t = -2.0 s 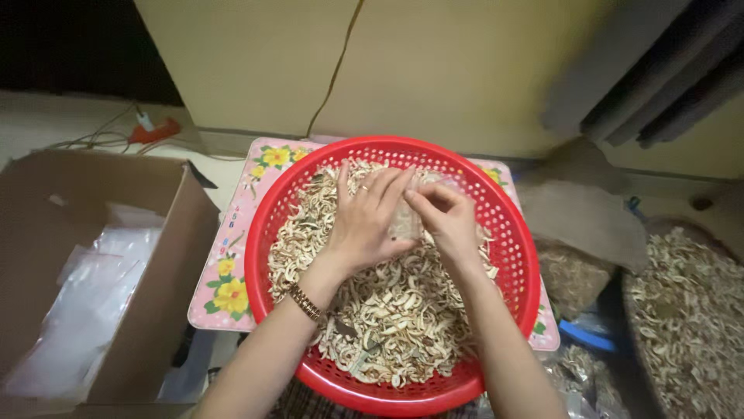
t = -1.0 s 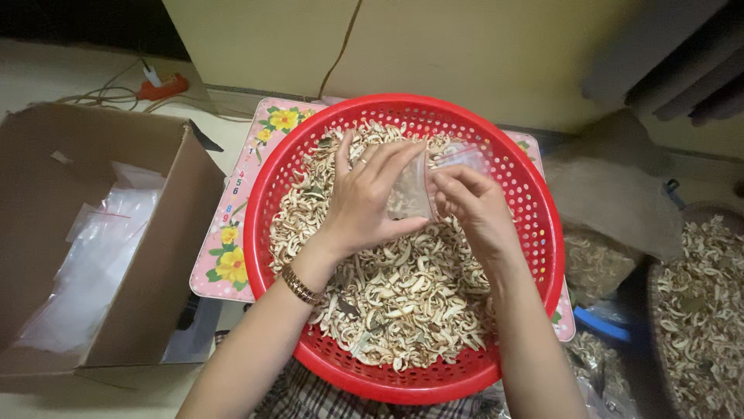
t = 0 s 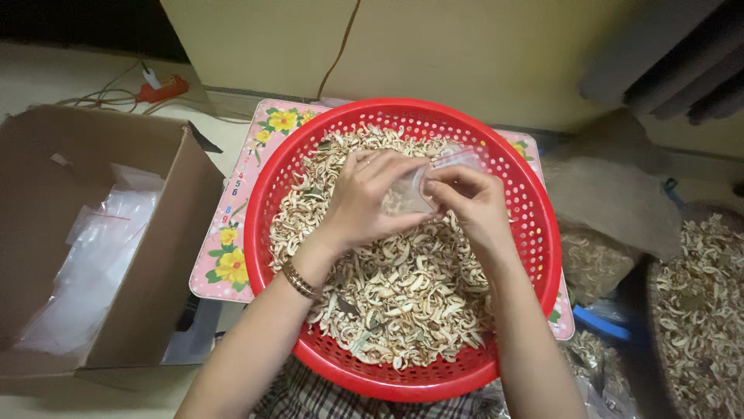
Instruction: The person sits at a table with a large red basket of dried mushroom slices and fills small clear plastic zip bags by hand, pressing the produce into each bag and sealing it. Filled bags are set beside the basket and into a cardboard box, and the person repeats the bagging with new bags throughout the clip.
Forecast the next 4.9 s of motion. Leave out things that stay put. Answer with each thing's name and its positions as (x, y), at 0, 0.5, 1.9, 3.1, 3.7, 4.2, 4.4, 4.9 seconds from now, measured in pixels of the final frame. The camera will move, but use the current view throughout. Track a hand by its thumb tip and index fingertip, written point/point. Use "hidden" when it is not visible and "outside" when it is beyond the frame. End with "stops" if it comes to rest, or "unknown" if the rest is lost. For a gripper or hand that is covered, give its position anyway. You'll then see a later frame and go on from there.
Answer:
small clear zip bag: (407, 196) (403, 173) (381, 166) (406, 209) (401, 203) (398, 199) (401, 198) (408, 205)
handful of dried mushroom slices: hidden hidden (425, 231) (432, 194) (430, 199) (419, 196) (419, 194) (416, 204)
left hand: (429, 219)/(424, 164) (388, 205)/(380, 134) (402, 192)/(392, 141) (420, 229)/(422, 161) (420, 227)/(404, 192) (417, 223)/(401, 187) (417, 224)/(407, 182) (422, 232)/(418, 189)
right hand: (432, 189)/(428, 186) (443, 178)/(444, 167) (426, 239)/(413, 212) (438, 209)/(430, 191) (424, 213)/(427, 175) (426, 210)/(421, 196) (428, 205)/(426, 190) (421, 215)/(427, 208)

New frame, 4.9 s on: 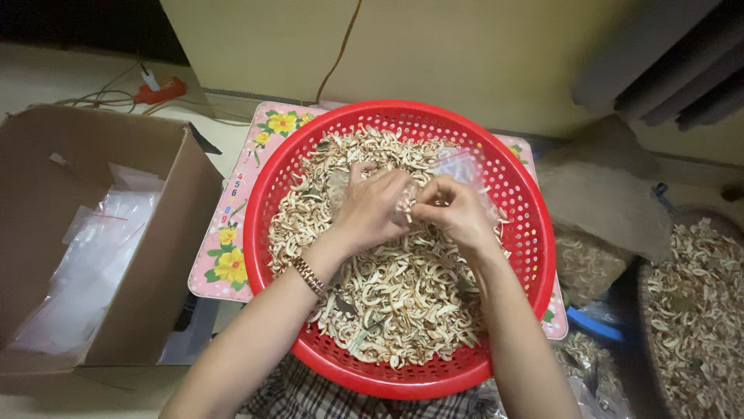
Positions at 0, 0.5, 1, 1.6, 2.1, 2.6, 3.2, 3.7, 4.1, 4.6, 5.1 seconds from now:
small clear zip bag: (400, 203) (401, 197) (383, 173) (396, 206) (401, 208) (408, 210) (427, 204) (409, 176) (416, 184) (419, 186) (515, 203)
handful of dried mushroom slices: (408, 201) (402, 196) (382, 175) hidden hidden hidden hidden hidden hidden hidden hidden
left hand: (413, 229)/(409, 187) (429, 223)/(412, 179) (414, 196)/(392, 155) (417, 224)/(409, 179) (417, 224)/(413, 188) (420, 233)/(423, 192) (438, 248)/(431, 170) (402, 182)/(405, 171) (391, 168)/(407, 175) (397, 174)/(412, 169) (389, 182)/(387, 169)
right hand: (412, 213)/(418, 205) (420, 199)/(419, 181) (404, 259)/(385, 244) (420, 208)/(424, 191) (416, 206)/(418, 197) (417, 211)/(428, 192) (435, 216)/(426, 197) (458, 183)/(456, 170) (446, 190)/(444, 173) (443, 191)/(443, 173) (549, 218)/(553, 220)

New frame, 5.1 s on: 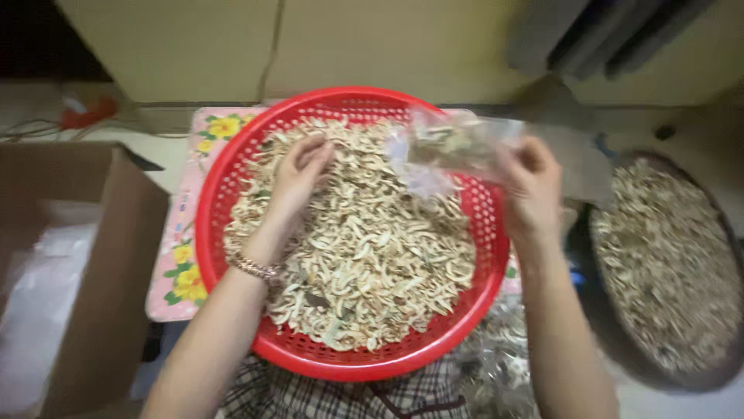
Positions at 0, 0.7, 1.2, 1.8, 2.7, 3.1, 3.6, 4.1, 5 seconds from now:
small clear zip bag: (463, 144) (574, 414) hidden hidden hidden hidden hidden hidden hidden
small clear zip bag: (418, 172) (418, 172) (418, 172) (447, 182) (410, 179) (433, 197) (444, 186) (440, 202) (440, 204)
left hand: (330, 142)/(329, 132) (354, 216)/(352, 202) (378, 212)/(376, 201) (401, 180)/(424, 196) (448, 214)/(423, 152) (469, 224)/(454, 172) (437, 195)/(429, 162) (454, 234)/(444, 161) (468, 229)/(458, 180)
right hand: (497, 152)/(501, 154) outside/(583, 409) (479, 264)/(477, 240) (441, 215)/(446, 214) (435, 228)/(430, 224) (451, 197)/(445, 186) (475, 183)/(469, 169) (454, 204)/(454, 201) (459, 196)/(460, 200)

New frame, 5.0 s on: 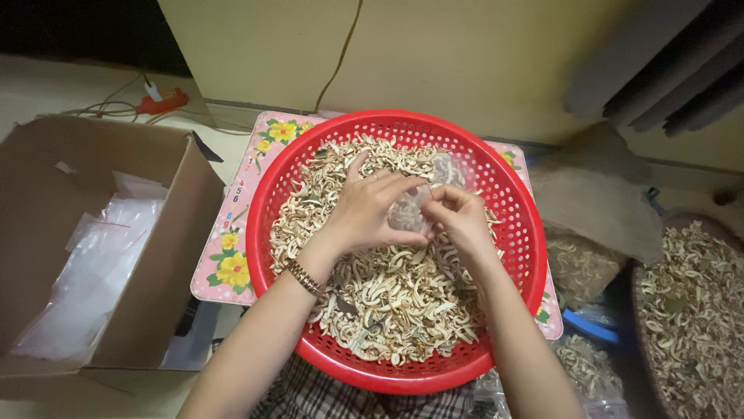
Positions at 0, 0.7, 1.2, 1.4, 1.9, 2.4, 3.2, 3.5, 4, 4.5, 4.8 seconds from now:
small clear zip bag: (408, 213) (395, 196) (404, 196) (400, 191) (392, 193) (396, 206) (398, 204) (405, 209) (386, 182) (393, 194) (400, 199)
handful of dried mushroom slices: hidden hidden (446, 263) (449, 205) (431, 204) (421, 205) (414, 201) (411, 207) (385, 186) hidden hidden
left hand: (424, 242)/(422, 183) (419, 229)/(412, 173) (415, 223)/(415, 162) (407, 218)/(410, 164) (405, 219)/(409, 168) (402, 230)/(408, 171) (417, 233)/(412, 182) (423, 238)/(419, 187) (416, 206)/(391, 144) (413, 215)/(399, 176) (415, 218)/(409, 169)
right hand: (426, 204)/(426, 209) (429, 245)/(432, 231) (449, 269)/(436, 244) (454, 218)/(446, 192) (423, 216)/(422, 193) (416, 224)/(415, 189) (418, 216)/(423, 182) (416, 215)/(417, 202) (419, 217)/(417, 210) (429, 267)/(415, 243) (448, 210)/(448, 185)

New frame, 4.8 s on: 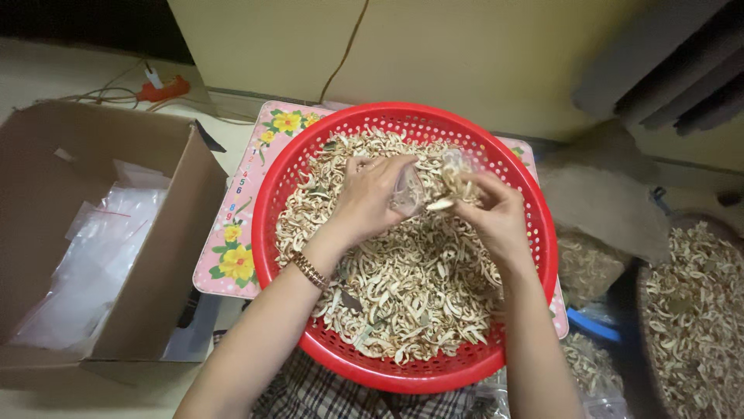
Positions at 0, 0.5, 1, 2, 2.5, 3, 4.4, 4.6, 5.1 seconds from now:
handful of dried mushroom slices: (455, 186) (425, 204) (429, 197) (417, 202) hidden hidden hidden hidden hidden
left hand: (420, 211)/(415, 160) (416, 225)/(412, 173) (415, 222)/(405, 194) (428, 225)/(416, 188) (425, 220)/(409, 200) (421, 200)/(401, 173) (407, 175)/(411, 169) stops
right hand: (455, 204)/(456, 177) (419, 219)/(420, 189) (427, 206)/(442, 181) (428, 204)/(425, 197) (422, 211)/(420, 202) (406, 215)/(401, 193) (429, 214)/(438, 209) (437, 209)/(453, 205) (431, 201)/(426, 203)

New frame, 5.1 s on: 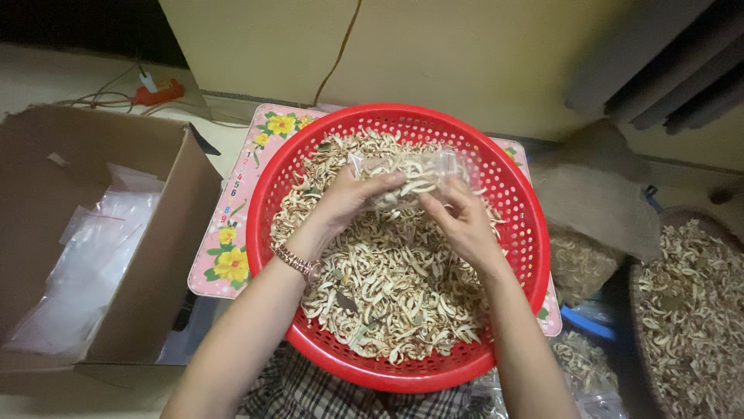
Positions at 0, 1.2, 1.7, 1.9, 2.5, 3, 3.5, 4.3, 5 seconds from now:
small clear zip bag: (407, 178) (614, 263) outside outside hidden hidden hidden hidden hidden
small clear zip bag: (470, 170) (470, 170) (470, 170) (470, 170) (447, 246) (410, 248) (411, 250) (415, 234) (404, 255)
left hand: (403, 176)/(406, 168) (402, 203)/(400, 192) (381, 241)/(382, 230) (372, 241)/(374, 230) (390, 223)/(391, 214) (421, 250)/(411, 183) (433, 271)/(415, 196) (388, 221)/(377, 179) (416, 274)/(413, 212)
right hand: (425, 199)/(420, 202) (657, 299)/(669, 306) outside outside (442, 265)/(446, 242) (425, 215)/(428, 219) (434, 217)/(426, 218) (444, 217)/(441, 202) (417, 235)/(414, 237)

